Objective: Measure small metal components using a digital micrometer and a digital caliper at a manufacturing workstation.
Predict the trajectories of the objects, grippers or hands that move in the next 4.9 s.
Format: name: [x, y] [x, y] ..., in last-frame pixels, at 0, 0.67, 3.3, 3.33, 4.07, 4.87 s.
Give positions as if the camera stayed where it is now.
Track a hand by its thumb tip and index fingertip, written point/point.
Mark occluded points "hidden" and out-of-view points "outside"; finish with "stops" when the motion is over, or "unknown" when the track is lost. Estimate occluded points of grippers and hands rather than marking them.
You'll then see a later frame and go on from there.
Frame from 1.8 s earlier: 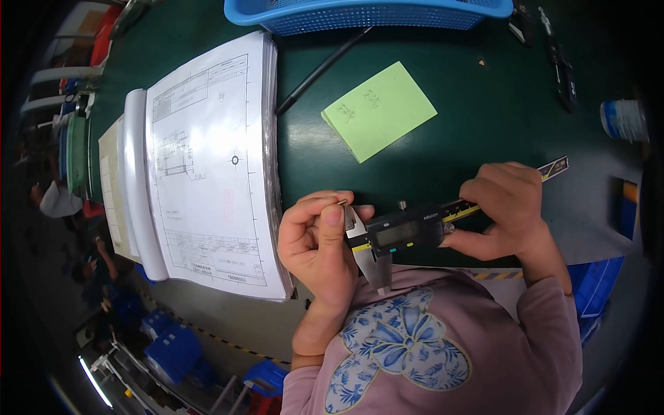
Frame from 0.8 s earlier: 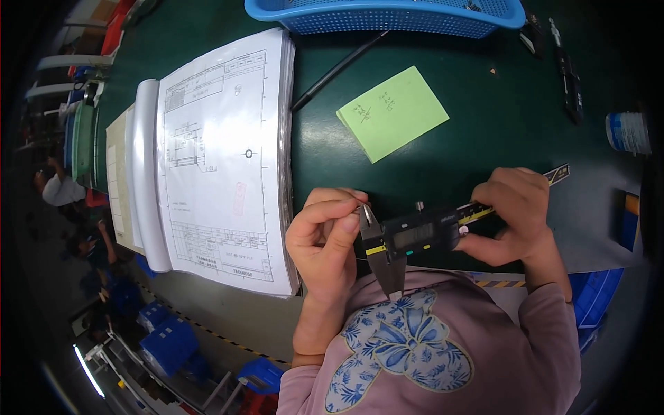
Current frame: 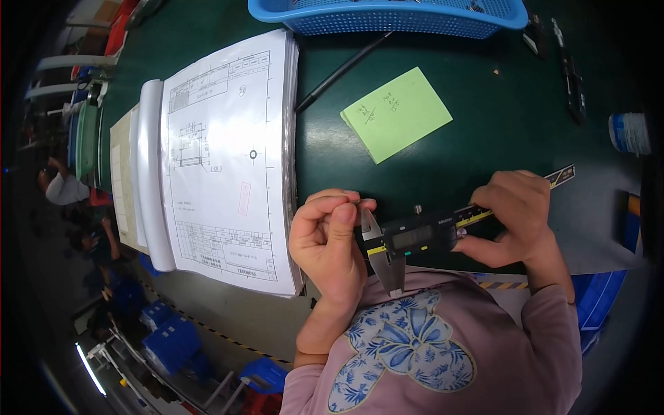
digital caliper: [420, 234] hidden [461, 199] [460, 191] [449, 191] [407, 240]
small metal pin: hidden hidden hidden hidden [373, 181] [338, 208]

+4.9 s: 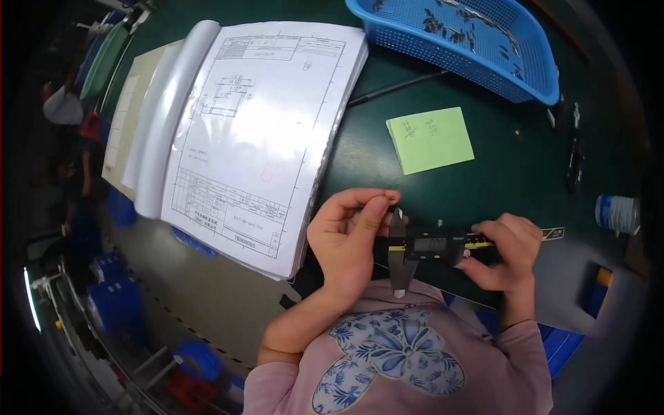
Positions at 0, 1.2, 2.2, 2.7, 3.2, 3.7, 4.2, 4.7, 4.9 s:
digital caliper: [436, 246] [435, 254] [450, 245] [434, 250] [430, 254] [428, 256] [419, 257] [428, 239] [461, 218]
small metal pin: [391, 199] [396, 211] [411, 206] [393, 211] [393, 215] [389, 217] [381, 218] hidden hidden
left hand: [377, 201]/[378, 194] [386, 215]/[382, 206] [401, 214]/[404, 196] [381, 213]/[380, 206] [384, 218]/[381, 211] [382, 221]/[377, 215] [370, 221]/[363, 215] [408, 16]/[409, 13] [470, 64]/[468, 55]
right hand: [456, 256]/[485, 232] [466, 264]/[487, 240] [461, 257]/[495, 237] [456, 260]/[488, 239] [456, 265]/[486, 241] [461, 267]/[483, 243] [452, 268]/[479, 246] [455, 254]/[485, 238] [476, 238]/[496, 223]

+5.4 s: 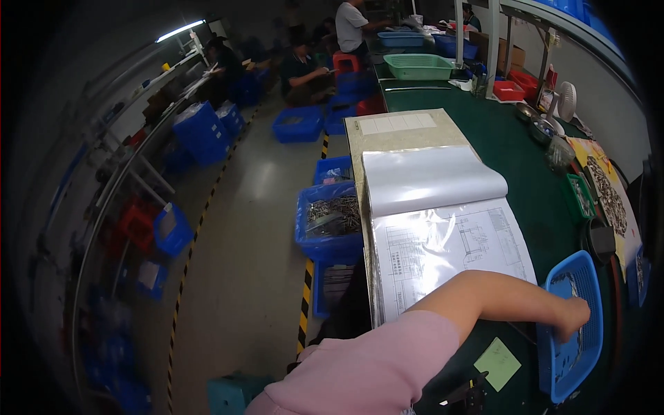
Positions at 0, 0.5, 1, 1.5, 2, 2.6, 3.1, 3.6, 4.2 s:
digital caliper: [475, 396] [463, 410] [420, 398] [426, 389] [429, 388] [433, 385] [436, 398] stops
small metal pin: hidden [469, 354] [447, 393] [454, 390] [457, 388] [461, 383] [461, 352] [457, 356] [457, 358]
left hand: [558, 340]/[563, 333] [462, 356]/[473, 351] [437, 398]/[450, 388] [443, 391]/[452, 382] [451, 386]/[458, 380] [455, 380]/[462, 376] [458, 348]/[461, 348] [454, 354]/[457, 351] [454, 355]/[458, 352]
right hand: outside outside [444, 406]/[459, 400] [451, 395]/[461, 395] [454, 392]/[463, 392] [459, 387]/[468, 387] outside/[466, 411] stops

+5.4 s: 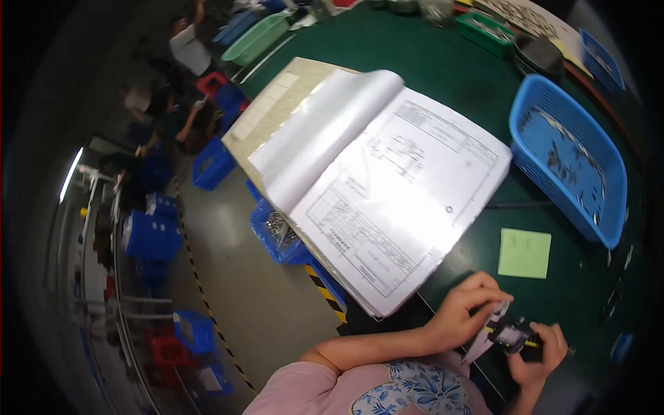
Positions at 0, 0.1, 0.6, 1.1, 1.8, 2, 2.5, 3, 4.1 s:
digital caliper: [511, 337] [506, 337] [500, 350] [497, 333] [493, 332] [494, 334] [486, 331] [482, 333] [527, 302]
small metal pin: [505, 302] [508, 305] [521, 321] [484, 289] [482, 292] [483, 293] [476, 289] [471, 292] hidden
left hand: [491, 302]/[501, 295] [501, 316]/[510, 308] [515, 322]/[517, 316] [474, 287]/[475, 282] [473, 292]/[476, 283] [474, 293]/[476, 285] [467, 289]/[467, 283] [463, 292]/[462, 287] [474, 286]/[479, 277]
right hand: [508, 338]/[531, 326] [515, 335]/[525, 324] [518, 326]/[526, 321] [497, 346]/[523, 326] [498, 343]/[522, 325] [498, 343]/[522, 326] [498, 345]/[522, 326] [497, 348]/[519, 330] [523, 322]/[540, 319]

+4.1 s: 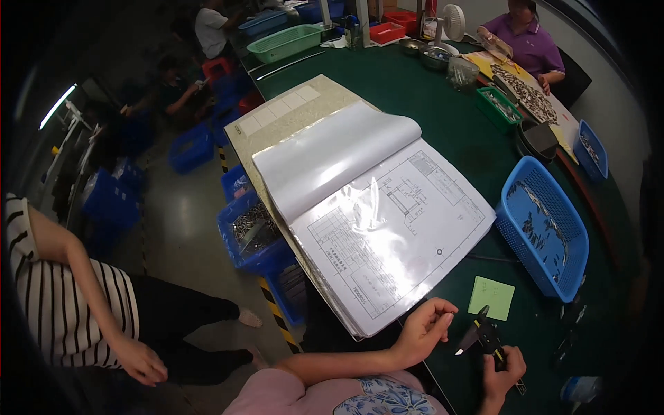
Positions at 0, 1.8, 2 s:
digital caliper: [489, 338] [470, 312] hidden
left hand: [448, 317]/[452, 310] [416, 298]/[421, 282] [414, 299]/[418, 283]
right hand: [484, 355]/[499, 354] [467, 332]/[484, 336] unknown

